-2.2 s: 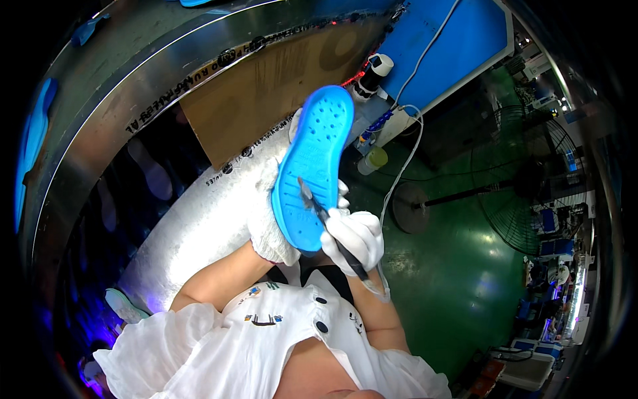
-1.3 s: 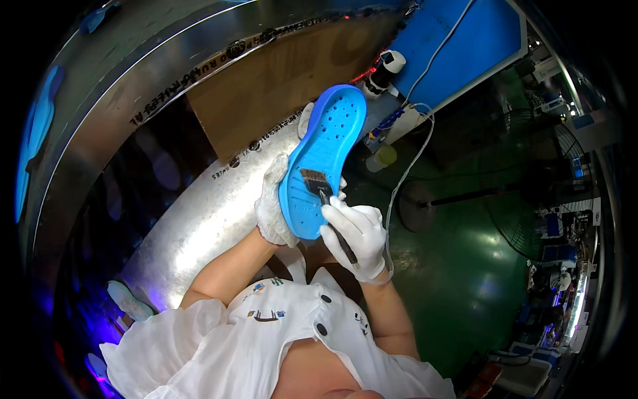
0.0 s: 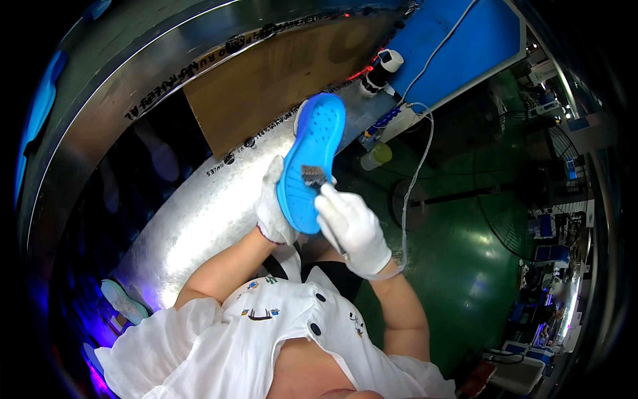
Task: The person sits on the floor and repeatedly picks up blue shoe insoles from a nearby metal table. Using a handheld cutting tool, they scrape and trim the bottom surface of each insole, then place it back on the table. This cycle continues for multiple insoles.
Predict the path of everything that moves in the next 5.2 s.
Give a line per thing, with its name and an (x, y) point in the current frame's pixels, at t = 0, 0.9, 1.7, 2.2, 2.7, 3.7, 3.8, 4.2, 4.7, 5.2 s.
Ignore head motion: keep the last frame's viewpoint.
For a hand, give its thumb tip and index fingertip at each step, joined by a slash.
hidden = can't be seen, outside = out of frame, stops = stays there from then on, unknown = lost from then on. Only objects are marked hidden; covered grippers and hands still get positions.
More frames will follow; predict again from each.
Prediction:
black brush with feed tube: (325, 204) (337, 209) (357, 171) (321, 211) (318, 228) (360, 194) (341, 203) (395, 212) (375, 210) (357, 200)
blue shoe sole: (311, 163) (314, 158) (331, 175) (314, 156) (313, 166) (325, 170) (326, 167) (356, 151) outside outside
left hand: (273, 158)/(317, 156) (277, 148)/(325, 153) (299, 166)/(335, 166) (274, 151)/(324, 158) (280, 151)/(325, 156) (292, 152)/(333, 157) (290, 151)/(332, 159) (330, 114)/(378, 128) (425, 2)/outside outside
right hand: (326, 214)/(324, 195) (337, 216)/(339, 200) (350, 172)/(357, 156) (314, 221)/(319, 199) (312, 240)/(317, 220) (369, 200)/(360, 188) (346, 213)/(348, 198) (409, 222)/(400, 211) (389, 211)/(378, 202) (370, 202)/(360, 195)

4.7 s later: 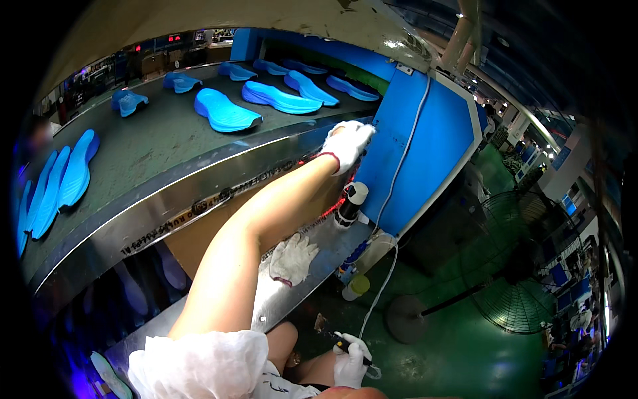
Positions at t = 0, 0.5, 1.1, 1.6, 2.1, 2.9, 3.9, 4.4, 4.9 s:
black brush with feed tube: (341, 343) (326, 335) (303, 330) (280, 337) (297, 330) (281, 314) (239, 368) (257, 355) (250, 361)
blue shoe sole: (77, 170) (77, 170) (77, 170) (63, 198) (227, 328) (252, 323) (246, 318) (240, 312) (236, 313)
left hand: (367, 125)/(359, 123) (323, 136)/(306, 122) (226, 181)/(225, 161) (76, 243)/(72, 230) (228, 368)/(229, 363) (220, 321)/(263, 331) (209, 326)/(256, 331) (207, 315)/(260, 318) (220, 316)/(255, 315)
right hand: (354, 344)/(345, 335) (337, 336)/(328, 330) (325, 330)/(318, 325) (282, 340)/(281, 331) (301, 329)/(304, 323) (269, 315)/(274, 312) (237, 364)/(238, 360) (247, 359)/(248, 354) (237, 368)/(238, 359)

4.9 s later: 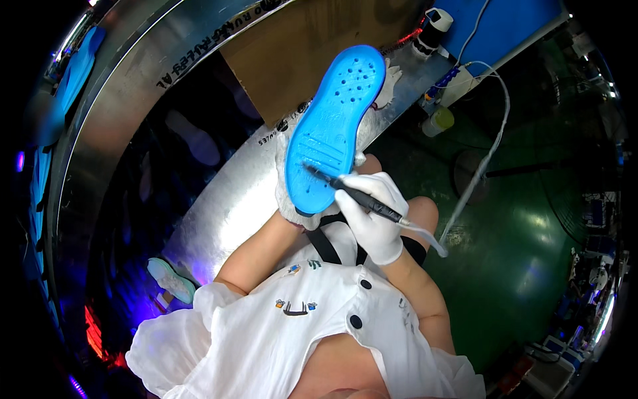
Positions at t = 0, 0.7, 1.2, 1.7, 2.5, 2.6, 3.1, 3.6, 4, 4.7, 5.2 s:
black brush with feed tube: (352, 193) (326, 232) (339, 233) (358, 229) (383, 201) (385, 200) (381, 183) (399, 175) (345, 159) (332, 201) (351, 181)
blue shoe sole: (330, 130) (359, 166) (350, 167) (339, 152) outside outside outside hidden hidden hidden hidden
blue shoe sole: (77, 74) (77, 74) (77, 74) (77, 74) (77, 74) (77, 74) (91, 61) (307, 156) (314, 154) (328, 149) (324, 140)
left hand: (306, 141)/(348, 138) (314, 124)/(349, 140) (311, 129)/(321, 136) (315, 125)/(330, 116) outside outside (82, 107)/(77, 108) (312, 212)/(305, 208) (285, 160)/(320, 169) (299, 167)/(344, 163) (280, 154)/(336, 149)
right hand: (331, 207)/(337, 192) (327, 233)/(320, 219) (339, 233)/(330, 219) (360, 222)/(353, 211) (377, 202)/(376, 188) (378, 204)/(379, 190) (376, 189)/(379, 174) (395, 173)/(396, 165) (321, 155)/(327, 152) (332, 202)/(329, 191) (331, 200)/(331, 185)

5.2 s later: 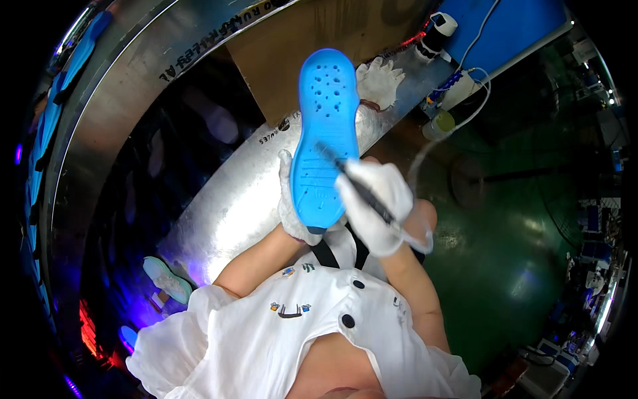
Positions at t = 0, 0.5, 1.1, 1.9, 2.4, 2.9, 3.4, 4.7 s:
black brush with feed tube: (355, 183) (320, 234) (345, 198) (348, 215) (359, 212) (415, 185) (437, 177) (380, 181)
blue shoe sole: (325, 140) (318, 134) (334, 133) (359, 167) (354, 150) (349, 133) (312, 118) outside
blue shoe sole: (84, 56) (84, 56) (84, 56) (84, 56) (84, 56) (84, 56) (84, 56) (118, 11)
left hand: (280, 154)/(337, 149) (276, 142)/(344, 142) (281, 127)/(340, 134) (324, 127)/(341, 135) (311, 117)/(324, 121) (314, 150)/(340, 133) (311, 167)/(328, 128) (99, 46)/(96, 52)
right hand: (334, 201)/(334, 186) (321, 224)/(323, 212) (331, 214)/(333, 203) (342, 228)/(334, 215) (355, 228)/(347, 218) (399, 190)/(403, 177) (418, 166)/(423, 155) (369, 185)/(373, 173)

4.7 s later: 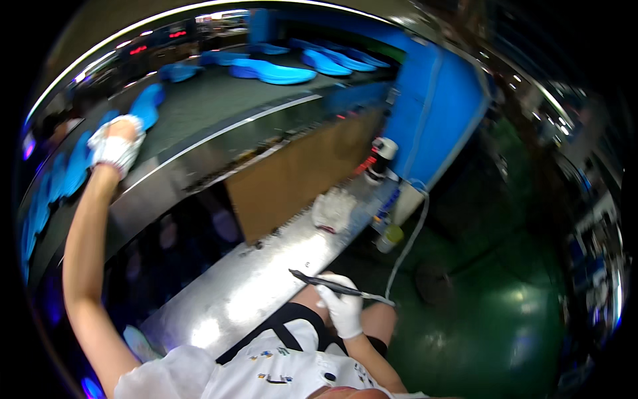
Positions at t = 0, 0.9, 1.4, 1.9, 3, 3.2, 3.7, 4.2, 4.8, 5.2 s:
black brush with feed tube: (327, 283) (341, 268) (315, 249) (274, 287) (276, 300) (292, 286) (272, 302) (287, 299) (292, 303) (301, 308)
blue shoe sole: (144, 109) (262, 275) (289, 268) (285, 257) (271, 247) (270, 247) (300, 268) (292, 275) (287, 270) (279, 263)
left hand: (130, 136)/(126, 138) (255, 308)/(251, 296) (258, 267)/(296, 271) (248, 267)/(289, 265) (236, 251)/(280, 246) (236, 248)/(281, 247) (263, 245)/(288, 255) (272, 244)/(289, 259) (266, 245)/(282, 246) (258, 228)/(270, 241)
right hand: (319, 287)/(321, 278) (346, 265)/(345, 261) (308, 256)/(311, 255) (279, 279)/(278, 269) (271, 303)/(273, 293) (276, 296)/(277, 287) (276, 310)/(270, 301) (282, 310)/(278, 301) (297, 315)/(285, 303) (302, 314)/(288, 306)

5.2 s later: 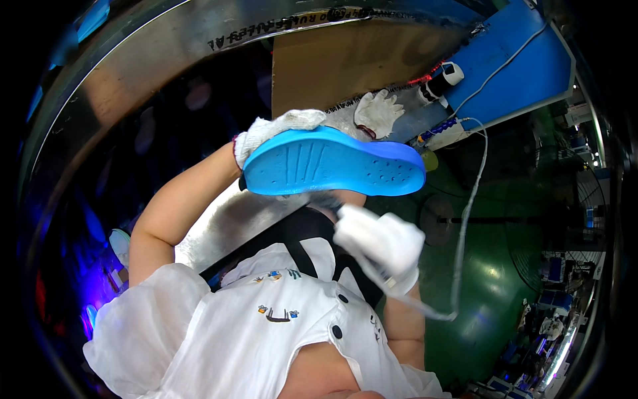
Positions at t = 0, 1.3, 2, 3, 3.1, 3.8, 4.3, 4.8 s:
black brush with feed tube: (351, 229) (375, 213) (386, 207) (344, 173) (315, 198) (310, 220) (309, 228) (327, 216)
blue shoe sole: (332, 164) outside outside hidden hidden hidden hidden hidden
blue shoe sole: outside outside (209, 32) (324, 161) (329, 163) (324, 149) (325, 145) (351, 175)
left hand: (315, 111)/(324, 131) (267, 2)/outside (227, 155)/(220, 148) (289, 162)/(327, 173) (298, 170)/(325, 174) (281, 152)/(339, 160) (283, 143)/(341, 154) (319, 141)/(345, 162)
right hand: (347, 236)/(338, 225) (362, 217)/(368, 205) (381, 207)/(388, 199) (328, 183)/(333, 175) (315, 195)/(319, 188) (311, 215)/(316, 208) (309, 219)/(315, 210) (323, 228)/(322, 214)

